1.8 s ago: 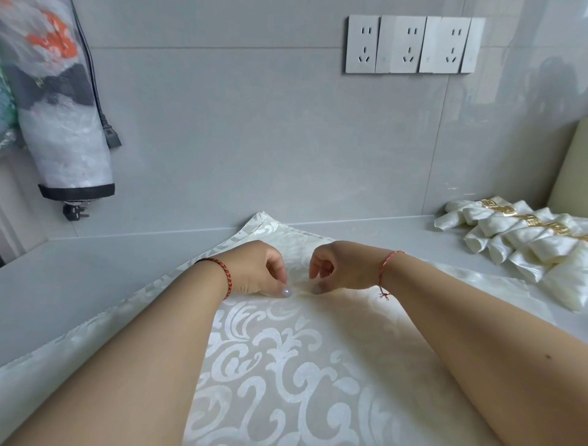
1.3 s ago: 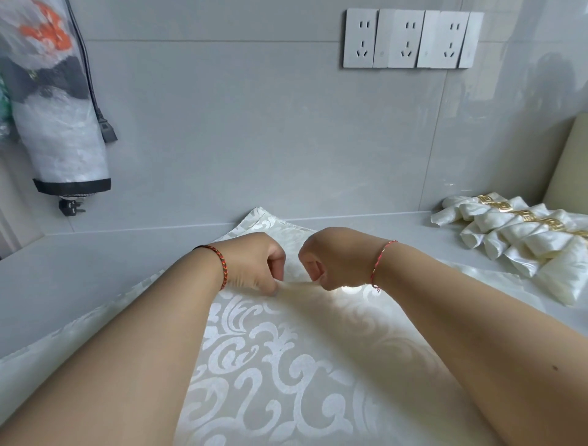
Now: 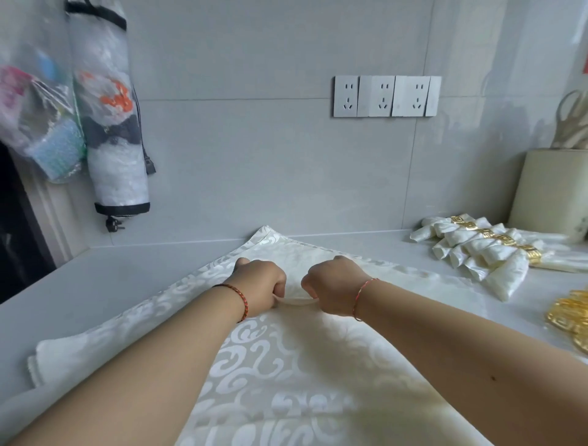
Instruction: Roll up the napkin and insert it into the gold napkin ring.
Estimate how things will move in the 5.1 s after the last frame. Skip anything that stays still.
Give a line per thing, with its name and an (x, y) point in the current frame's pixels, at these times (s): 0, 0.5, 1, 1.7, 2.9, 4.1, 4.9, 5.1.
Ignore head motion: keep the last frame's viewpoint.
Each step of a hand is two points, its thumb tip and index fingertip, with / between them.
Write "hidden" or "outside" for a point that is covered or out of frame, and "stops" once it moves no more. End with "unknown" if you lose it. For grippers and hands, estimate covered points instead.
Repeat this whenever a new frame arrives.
white patterned napkin: (299, 349) (296, 354) (299, 352) (301, 356) (300, 365) (305, 379) stops
left hand: (274, 294)/(280, 299) (288, 305)/(281, 297) (272, 307)/(277, 312) (277, 322)/(276, 310) (275, 338)/(274, 334) (275, 364)/(281, 359) (279, 371)/(277, 353) (281, 371)/(270, 362)
right hand: (329, 288)/(316, 294) (315, 309)/(318, 298) (330, 298)/(321, 302) (318, 314)/(333, 308) (332, 331)/(329, 327) (341, 348)/(333, 347) (327, 371)/(330, 349) (329, 372)/(334, 354)

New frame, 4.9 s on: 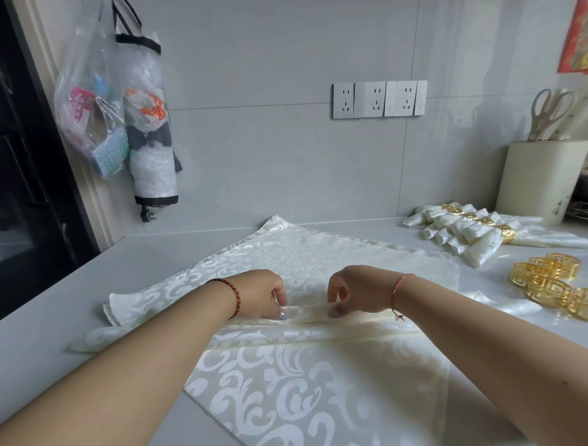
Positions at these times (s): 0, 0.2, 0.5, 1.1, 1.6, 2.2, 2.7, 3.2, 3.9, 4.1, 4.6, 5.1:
white patterned napkin: (308, 324) (307, 323) (307, 327) (309, 337) (298, 338) (281, 346) (273, 364) (250, 371) (294, 354) (313, 341) (342, 336) (348, 343)
left hand: (289, 314)/(287, 304) (290, 313)/(282, 308) (282, 321)/(278, 317) (278, 331)/(308, 328) (296, 348)/(295, 347) (273, 341)/(254, 340) (239, 372)/(242, 357) (220, 361)/(231, 378) (273, 332)/(258, 336) (300, 307)/(287, 317) (318, 313)/(310, 337) (336, 303)/(317, 324)
right hand: (325, 312)/(328, 300) (326, 313)/(331, 303) (335, 312)/(329, 311) (350, 326)/(308, 318) (324, 356)/(283, 331) (286, 340)/(299, 333) (300, 353)/(288, 332) (307, 345)/(258, 363) (275, 317)/(291, 343) (287, 322)/(302, 345) (331, 310)/(349, 336) (344, 327)/(367, 336)

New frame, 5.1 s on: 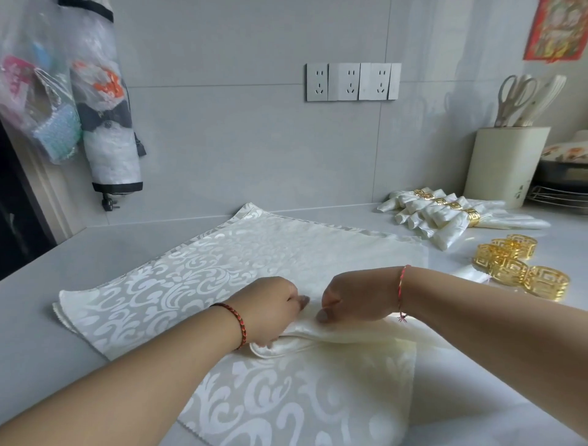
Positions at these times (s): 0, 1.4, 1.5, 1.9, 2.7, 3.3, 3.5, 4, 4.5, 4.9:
white patterned napkin: (317, 329) (351, 329) (352, 327) (358, 329) (340, 337) (325, 341) (328, 341) (330, 330) (356, 322) (339, 309)
left hand: (306, 290)/(286, 311) (303, 373)/(309, 336) (302, 376)/(309, 338) (305, 382)/(320, 350) (308, 329)/(289, 332) (332, 330)/(303, 325) (335, 343)/(317, 321) (331, 334)/(337, 307) (357, 319)/(371, 315) (333, 309)/(362, 298)
right hand: (313, 313)/(336, 321) (371, 305)/(398, 303) (372, 310)/(387, 310) (399, 299)/(393, 289) (354, 314)/(352, 312) (328, 327)/(337, 319) (328, 330)/(338, 315) (341, 314)/(346, 311) (378, 265)/(386, 277) (486, 266)/(498, 263)

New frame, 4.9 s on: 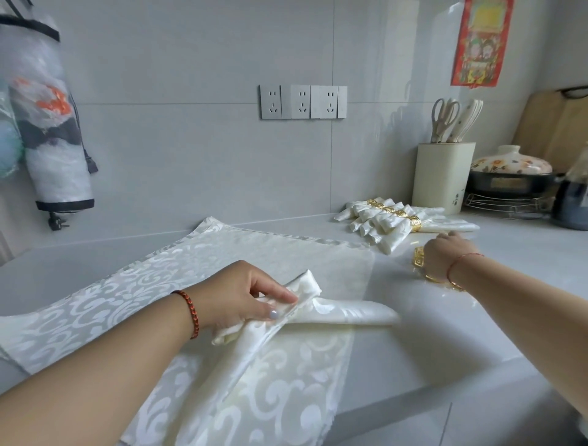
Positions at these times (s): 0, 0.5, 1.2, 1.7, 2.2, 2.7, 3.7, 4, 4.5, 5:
white patterned napkin: (280, 313) (206, 273) (183, 263) (190, 275) (199, 291) (202, 292) (204, 304) (210, 295) (214, 291) (208, 302)
gold napkin ring: (435, 269) (340, 230) (309, 250) (290, 267) (255, 286) (243, 280) (233, 292) (232, 285) (219, 285) (212, 300)
left hand: (276, 314)/(299, 301) (211, 279)/(224, 258) (187, 283)/(200, 264) (195, 294)/(209, 276) (208, 301)/(224, 283) (213, 310)/(231, 286) (220, 315)/(230, 297) (218, 306)/(220, 292) (234, 286)/(237, 288) (227, 306)/(213, 294)
right hand: (421, 266)/(432, 263) (339, 224)/(333, 216) (316, 265)/(314, 244) (303, 287)/(296, 260) (266, 308)/(266, 279) (250, 300)/(261, 278) (248, 310)/(244, 283) (243, 269)/(257, 288) (254, 262)/(266, 276) (249, 284)/(252, 283)

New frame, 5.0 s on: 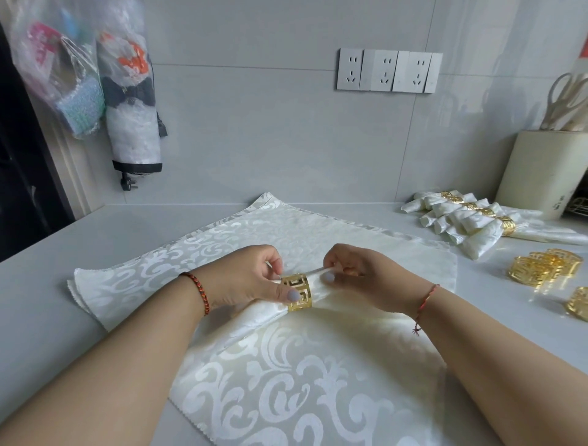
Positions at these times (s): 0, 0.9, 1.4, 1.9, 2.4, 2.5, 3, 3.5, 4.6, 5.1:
white patterned napkin: (294, 294) (307, 287) (340, 237) (398, 197) (392, 198) (393, 199) (396, 191) (399, 200) stops
gold napkin ring: (297, 292) (313, 282) (346, 233) (401, 195) (395, 196) (394, 198) (401, 190) (401, 199) stops
white patterned napkin: (280, 294) (280, 294) (280, 294) (280, 294) (280, 294) (280, 294) (280, 294) (280, 294) (296, 319) (302, 321)
left hand: (299, 296)/(282, 279) (284, 297)/(279, 272) (306, 252)/(292, 238) (372, 191)/(360, 197) (369, 192)/(372, 192) (368, 193)/(369, 192) (366, 191)/(363, 197) (322, 260)/(316, 262) outside/(321, 432) (256, 392)/(256, 399)
right hand: (323, 275)/(328, 274) (332, 263)/(340, 259) (372, 225)/(377, 220) (425, 189)/(423, 187) (410, 209)/(427, 217) (416, 216)/(428, 221) (411, 186)/(405, 187) (352, 269)/(361, 270) (391, 442)/(358, 418) (410, 377)/(399, 389)

